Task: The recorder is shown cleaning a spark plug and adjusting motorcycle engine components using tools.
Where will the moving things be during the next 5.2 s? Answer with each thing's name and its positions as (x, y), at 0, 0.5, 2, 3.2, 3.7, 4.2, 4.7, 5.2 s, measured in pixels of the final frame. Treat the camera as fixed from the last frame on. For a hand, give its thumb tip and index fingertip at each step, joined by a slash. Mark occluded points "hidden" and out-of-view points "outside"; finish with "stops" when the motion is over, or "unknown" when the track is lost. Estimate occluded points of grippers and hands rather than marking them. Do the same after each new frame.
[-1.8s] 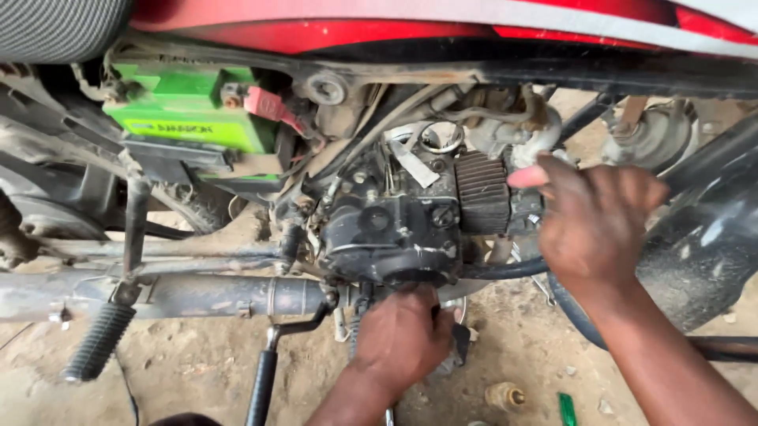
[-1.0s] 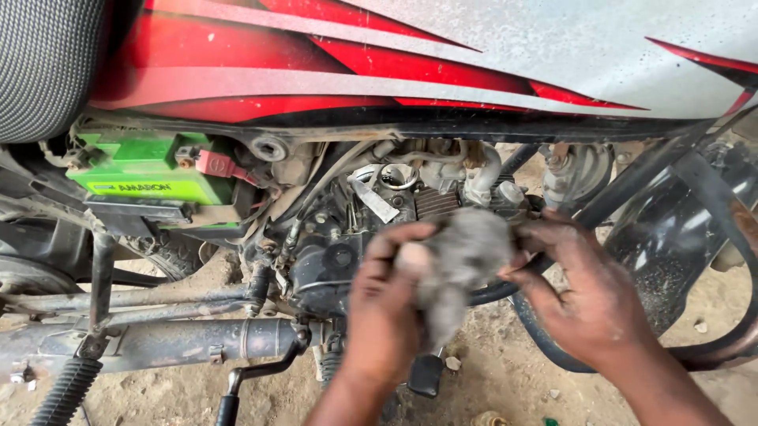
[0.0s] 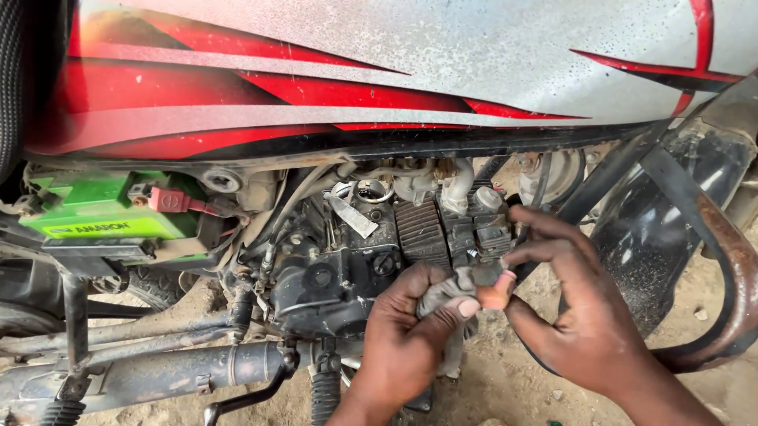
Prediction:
grey cloth rag: (450, 302) (440, 327) (444, 323) (419, 320) (414, 330) (424, 340) (430, 345) (437, 350)
pink-orange spark plug cap: (496, 292) (521, 305) (491, 292) (499, 264) (493, 261) (489, 261) (484, 256) (478, 254)
left hand: (469, 304)/(470, 288) (434, 288)/(447, 294) (445, 288)/(452, 293) (414, 276)/(420, 284) (413, 284)/(417, 294) (426, 301)/(431, 308) (442, 320)/(441, 332) (446, 332)/(443, 344)
right hand: (505, 299)/(511, 271) (539, 275)/(499, 272) (493, 314)/(484, 275) (497, 272)/(500, 262) (495, 265)/(498, 254) (489, 261)/(495, 251) (494, 265)/(504, 258) (485, 262)/(494, 249)

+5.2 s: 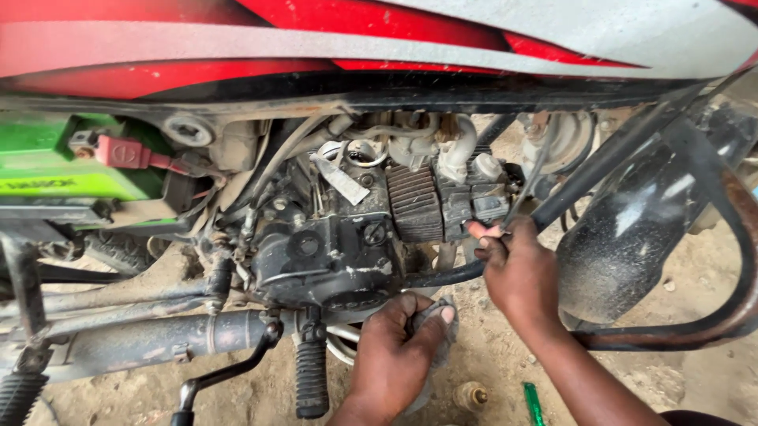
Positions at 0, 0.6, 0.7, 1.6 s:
grey cloth rag: (437, 334) (423, 336) (417, 335) (457, 343)
left hand: (448, 315)/(443, 327) (431, 322)/(424, 332) (430, 323)/(422, 332) (327, 298)/(428, 309)
right hand: (489, 239)/(499, 225) (488, 234)/(489, 233) (488, 235)/(492, 231) (458, 288)/(453, 292)

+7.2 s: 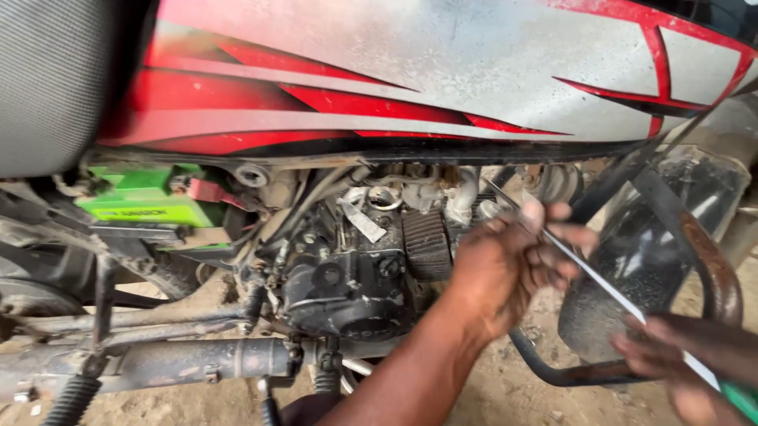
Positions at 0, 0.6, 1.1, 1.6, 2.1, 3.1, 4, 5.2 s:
green-handled screwdriver: (634, 311) (603, 290) (597, 305) (596, 307) (581, 304) (578, 302) (597, 267) (601, 307)
left hand: (525, 205)/(562, 213) (478, 190)/(508, 193) (478, 192)/(506, 195) (477, 195)/(501, 196) (472, 191)/(496, 193) (470, 219)/(491, 220) (469, 183)/(489, 182) (471, 199)/(497, 204)

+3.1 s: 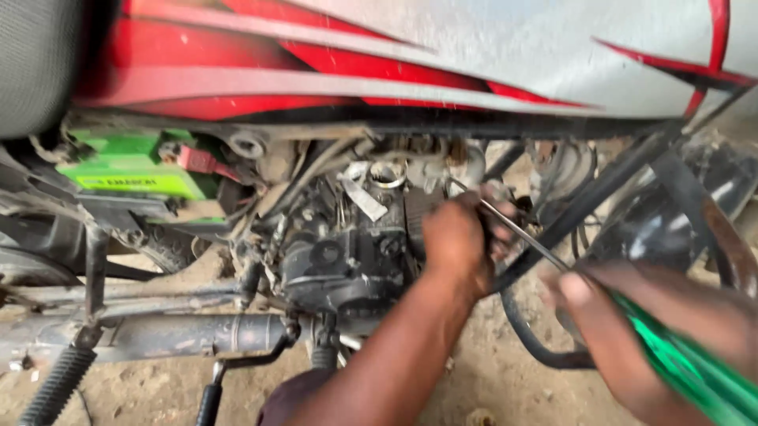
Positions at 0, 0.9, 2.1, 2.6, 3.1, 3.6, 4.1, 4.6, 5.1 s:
green-handled screwdriver: (589, 284) (614, 247) (614, 290) (606, 288) (602, 286) (601, 296) (605, 286) (576, 283) (594, 294)
left hand: (476, 192)/(499, 194) (477, 153)/(499, 152) (478, 170)/(507, 176) (471, 166)/(501, 176) (470, 172)/(500, 180) (469, 173)/(497, 179) (460, 161)/(489, 170) (479, 168)/(508, 183) (482, 173)/(511, 188)
right hand: (573, 282)/(560, 282) (587, 246)/(551, 258) (620, 293)/(589, 284) (629, 289)/(597, 296) (614, 295)/(581, 300) (629, 297)/(589, 295) (598, 307)/(564, 294) (570, 278)/(553, 274) (592, 289)/(567, 295)

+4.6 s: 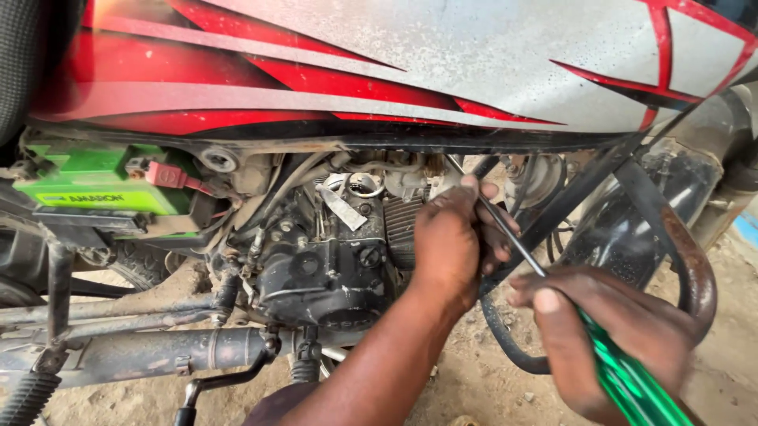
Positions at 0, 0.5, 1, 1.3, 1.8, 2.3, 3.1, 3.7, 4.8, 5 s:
green-handled screwdriver: (559, 291) (576, 301) (571, 303) (583, 301) (608, 300) (599, 303) (570, 312) (581, 301) (576, 309) (566, 311)
left hand: (463, 180)/(491, 193) (467, 184)/(495, 199) (457, 177)/(483, 189) (460, 174)/(484, 189) (459, 168)/(486, 185) (447, 180)/(469, 192) (450, 170)/(480, 187) (451, 173)/(477, 189) (446, 178)/(473, 191) (444, 177)/(472, 190)
right hand: (553, 287)/(537, 283) (574, 297)/(550, 304) (565, 294)/(543, 297) (578, 290)/(551, 299) (593, 284)/(563, 292) (574, 289)/(546, 295) (559, 300)/(541, 293) (569, 294)/(548, 299) (564, 308)/(546, 310) (546, 304)/(532, 302)

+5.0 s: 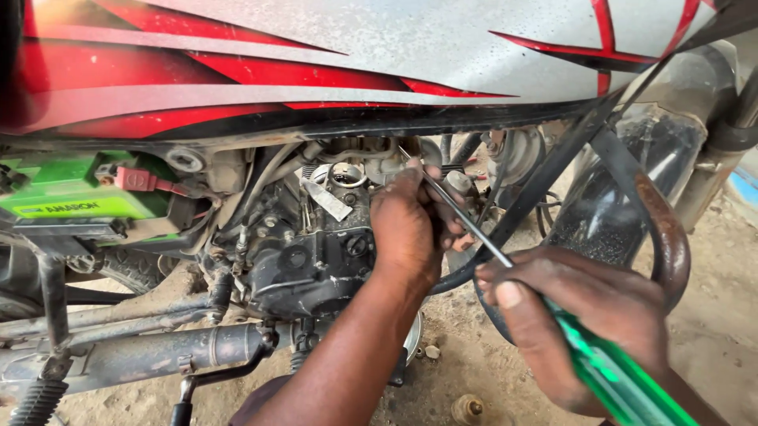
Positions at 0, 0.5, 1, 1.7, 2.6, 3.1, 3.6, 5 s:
green-handled screwdriver: (531, 286) (471, 299) (493, 289) (483, 294) (473, 299) (497, 290) (527, 297) (533, 268)
left hand: (408, 163)/(436, 174) (408, 165)/(435, 178) (406, 163)/(435, 179) (394, 177)/(422, 188) (394, 172)/(421, 185) (412, 159)/(440, 177) (426, 189)/(449, 196) (430, 159)/(457, 174)
right hand: (505, 282)/(493, 281) (453, 318)/(462, 314) (479, 311)/(476, 302) (468, 321)/(470, 308) (461, 325)/(463, 319) (485, 305)/(478, 294) (500, 299)/(495, 295) (511, 250)/(494, 255)

